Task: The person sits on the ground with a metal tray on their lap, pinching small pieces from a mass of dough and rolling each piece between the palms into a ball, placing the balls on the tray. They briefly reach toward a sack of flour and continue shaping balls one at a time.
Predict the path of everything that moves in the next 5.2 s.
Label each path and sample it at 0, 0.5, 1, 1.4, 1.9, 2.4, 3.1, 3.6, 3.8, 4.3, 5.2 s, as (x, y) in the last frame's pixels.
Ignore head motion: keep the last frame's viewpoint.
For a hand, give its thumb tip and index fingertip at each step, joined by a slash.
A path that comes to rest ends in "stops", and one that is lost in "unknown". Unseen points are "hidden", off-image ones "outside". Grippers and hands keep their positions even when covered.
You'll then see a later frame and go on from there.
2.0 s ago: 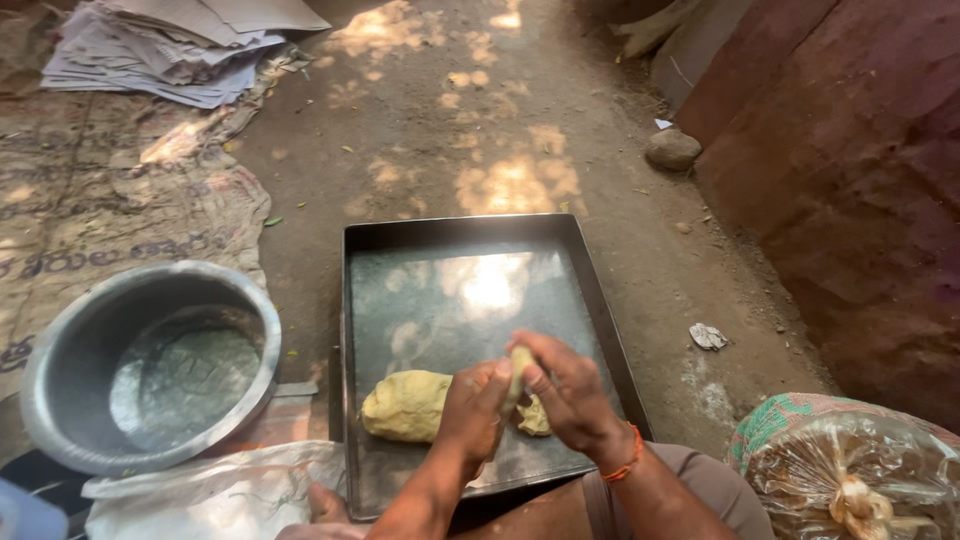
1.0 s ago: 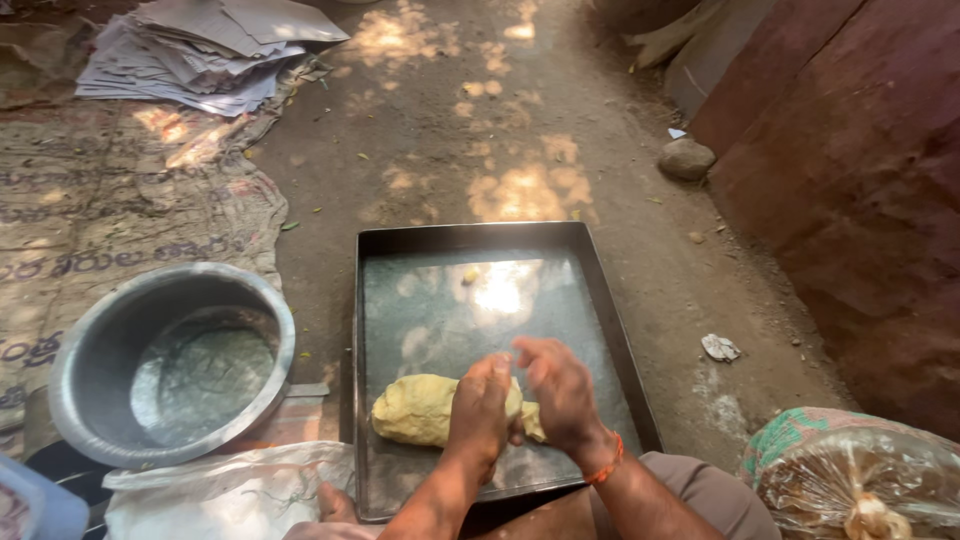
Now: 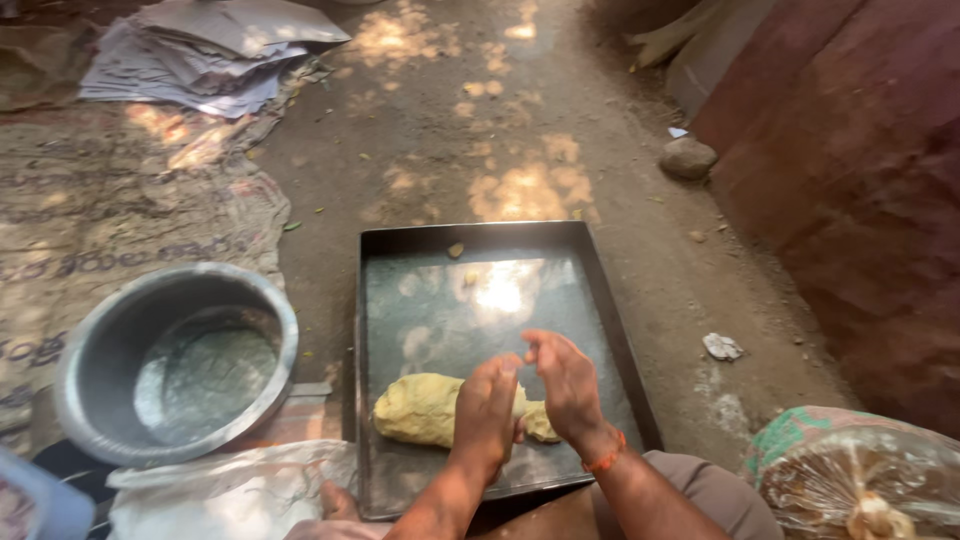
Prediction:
rolled piece of dough: (518, 408) (531, 450) (507, 402) (520, 437) (516, 422) (518, 430) (498, 421) (522, 411) (525, 426) (507, 417) (501, 421)
small dough ball: hidden hidden hidden hidden (487, 310) (466, 269) stops
left hand: (505, 365)/(521, 369) (535, 373)/(539, 406) (494, 357)/(507, 362) (517, 363)/(531, 403) (526, 376)/(536, 402) (517, 368)/(529, 401) (472, 357)/(491, 348) (528, 396)/(536, 415) (521, 396)/(543, 417) (507, 370)/(522, 383) (478, 360)/(515, 382)
right hand: (543, 346)/(527, 334) (539, 370)/(537, 387) (529, 358)/(514, 338) (512, 385)/(521, 387) (546, 340)/(527, 325) (516, 381)/(515, 382) (497, 416)/(490, 378) (528, 360)/(529, 389) (543, 344)/(515, 336) (504, 378)/(502, 377) (495, 387)/(496, 376)

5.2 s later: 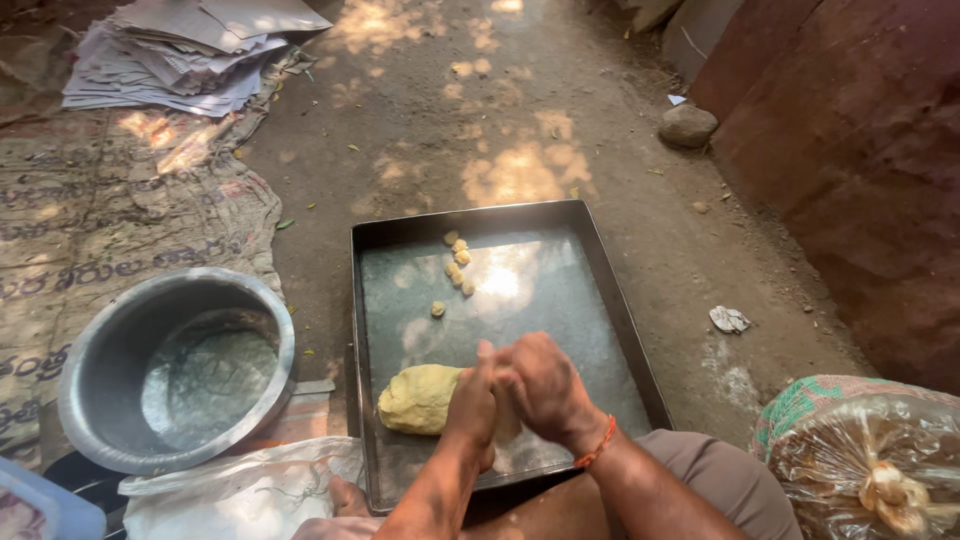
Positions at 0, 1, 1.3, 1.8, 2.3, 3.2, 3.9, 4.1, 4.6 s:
rolled piece of dough: (506, 408) (503, 403) (524, 412) (504, 400) (529, 407) (520, 403) (503, 386) (501, 387) (521, 406)
left hand: (480, 348)/(519, 367) (484, 341)/(520, 375) (527, 371)/(538, 398) (479, 342)/(495, 338) (533, 384)/(545, 400) (519, 352)/(533, 386) (487, 338)/(515, 359) (490, 340)/(519, 355) (529, 386)/(534, 403)
right hand: (496, 376)/(498, 364) (497, 376)/(501, 370) (532, 350)/(533, 375) (499, 396)/(493, 352) (535, 348)/(535, 380) (521, 359)/(527, 374) (520, 355)/(509, 335) (499, 376)/(497, 360) (533, 328)/(532, 360)

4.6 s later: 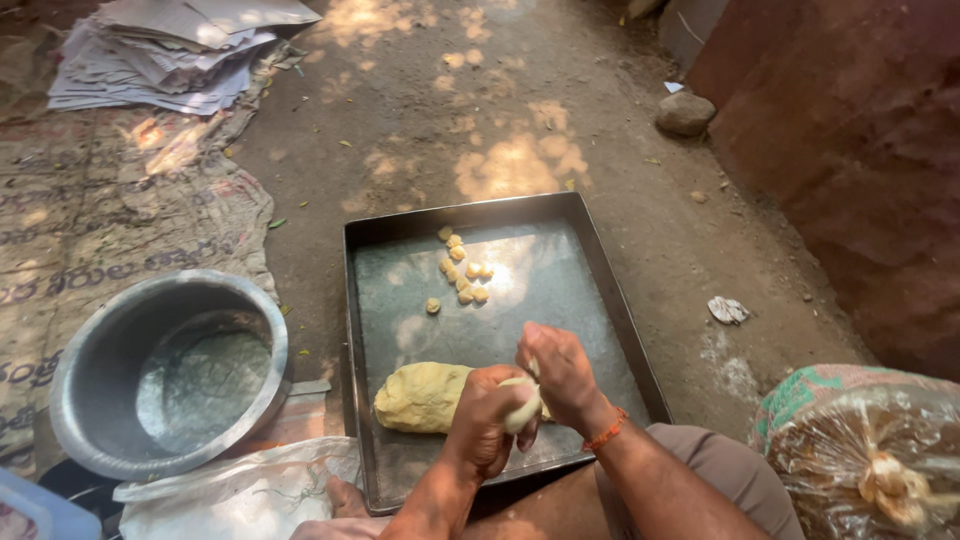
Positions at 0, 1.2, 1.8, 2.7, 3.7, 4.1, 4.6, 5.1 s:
rolled piece of dough: (519, 402) (519, 411) (491, 381) (498, 371) (497, 381) (511, 379) (480, 364) hidden
left hand: (526, 382)/(531, 399) (513, 383)/(529, 417) (473, 338)/(507, 364) (488, 334)/(506, 367) (487, 333)/(506, 357) (505, 348)/(524, 363) (472, 316)/(492, 345) (501, 312)/(522, 337)
right hand: (530, 323)/(529, 356) (543, 324)/(514, 342) (488, 371)/(483, 356) (530, 330)/(532, 328) (492, 364)/(487, 340) (514, 343)/(520, 359) (506, 341)/(504, 308) (491, 362)/(502, 354)

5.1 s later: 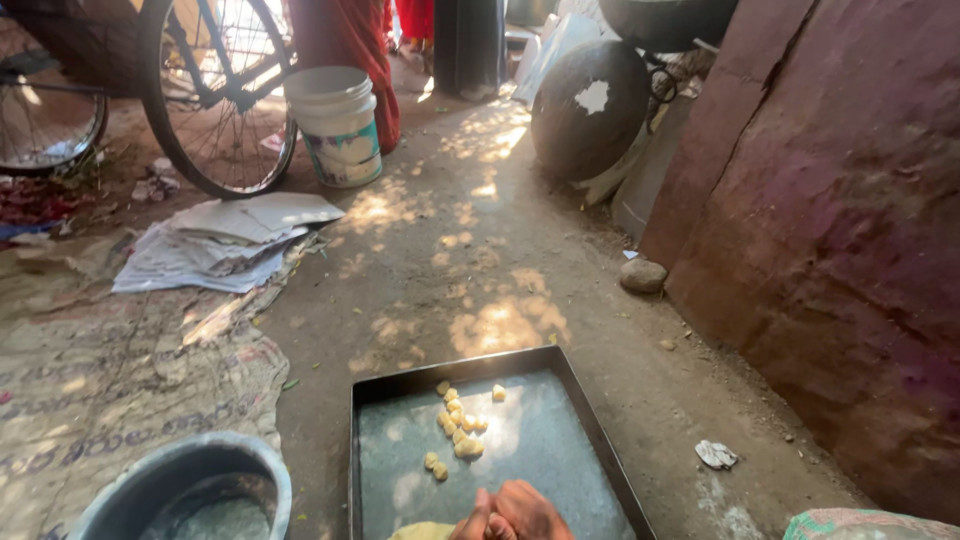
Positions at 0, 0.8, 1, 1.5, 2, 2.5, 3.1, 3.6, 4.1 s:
rolled piece of dough: hidden hidden hidden (502, 532) (484, 518) (468, 505) (500, 527) outside hidden
green and pink woven bag with groceries: (870, 526) (870, 526) (870, 526) (870, 526) (870, 526) (870, 526) (870, 526) (870, 526) outside
left hand: (497, 466)/(520, 493) (465, 473)/(513, 480) (482, 474)/(510, 488) (502, 496)/(510, 530) (469, 487)/(484, 507) (457, 492)/(479, 505) outside/(393, 537) (557, 526)/(537, 479) (678, 503)/(680, 539)
right hand: (488, 521)/(500, 512) (485, 514)/(483, 483) (493, 512)/(482, 496) (502, 539)/(504, 505) (529, 511)/(529, 516) (586, 472)/(579, 515) (619, 457)/(610, 445) outside outside

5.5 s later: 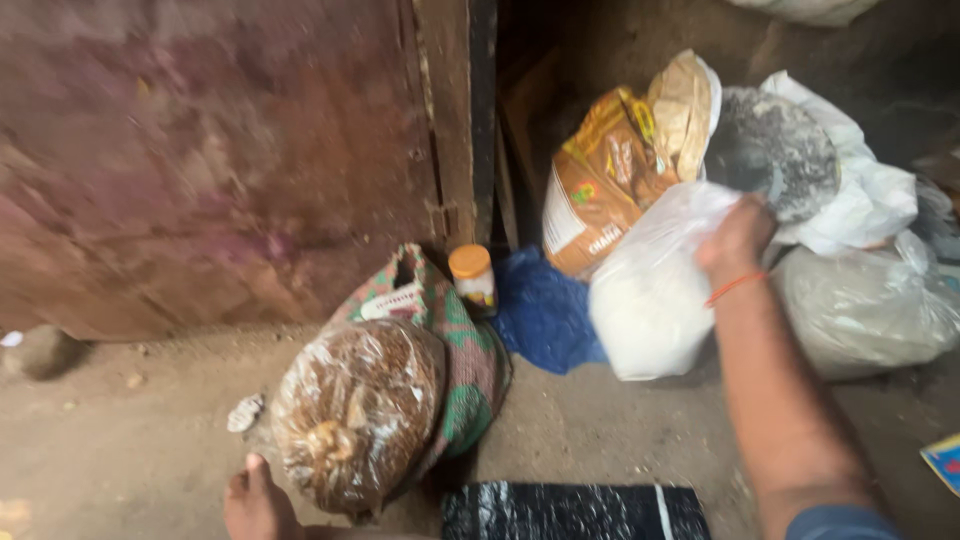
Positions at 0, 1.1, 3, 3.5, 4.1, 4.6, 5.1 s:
green and pink woven bag with groceries: (393, 387) (406, 392) (407, 354) (481, 326) (580, 289) (609, 343) (580, 412)
clear plastic bag of white flour: (660, 293) (601, 287) stops
left hand: (248, 437)/(264, 456) (309, 473)/(336, 480) (379, 426)/(376, 430) unknown
right hand: (747, 183)/(731, 184) (454, 333)/(465, 330) (454, 326)/(474, 329) unknown

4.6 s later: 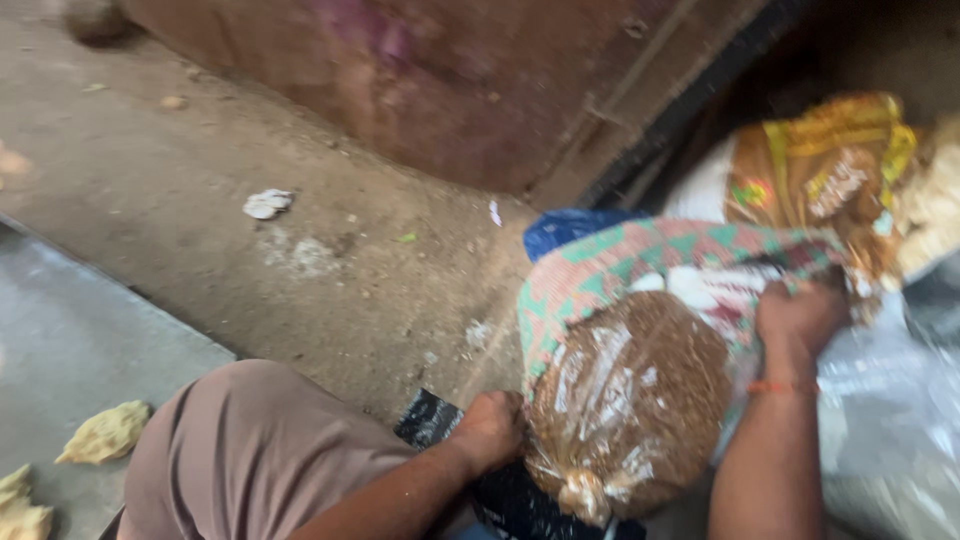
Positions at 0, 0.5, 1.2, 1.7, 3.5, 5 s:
small lump of dough: (105, 434) (105, 434) (105, 434) (105, 434) (105, 434) (1, 415)
green and pink woven bag with groceries: (660, 360) (598, 399) (575, 411) (560, 426) (520, 307) hidden
small jar with orange lid: (566, 212) (566, 212) (622, 253) (701, 320) hidden hidden
left hand: (529, 425)/(524, 421) (459, 509)/(449, 517) (458, 511)/(448, 508) (464, 518)/(435, 486) (166, 479)/(63, 423) outside
right hand: (781, 277)/(792, 284) (732, 312)/(742, 312) (614, 243)/(653, 224) (763, 307)/(769, 250) (380, 321)/(413, 220) (50, 427)/(47, 398)

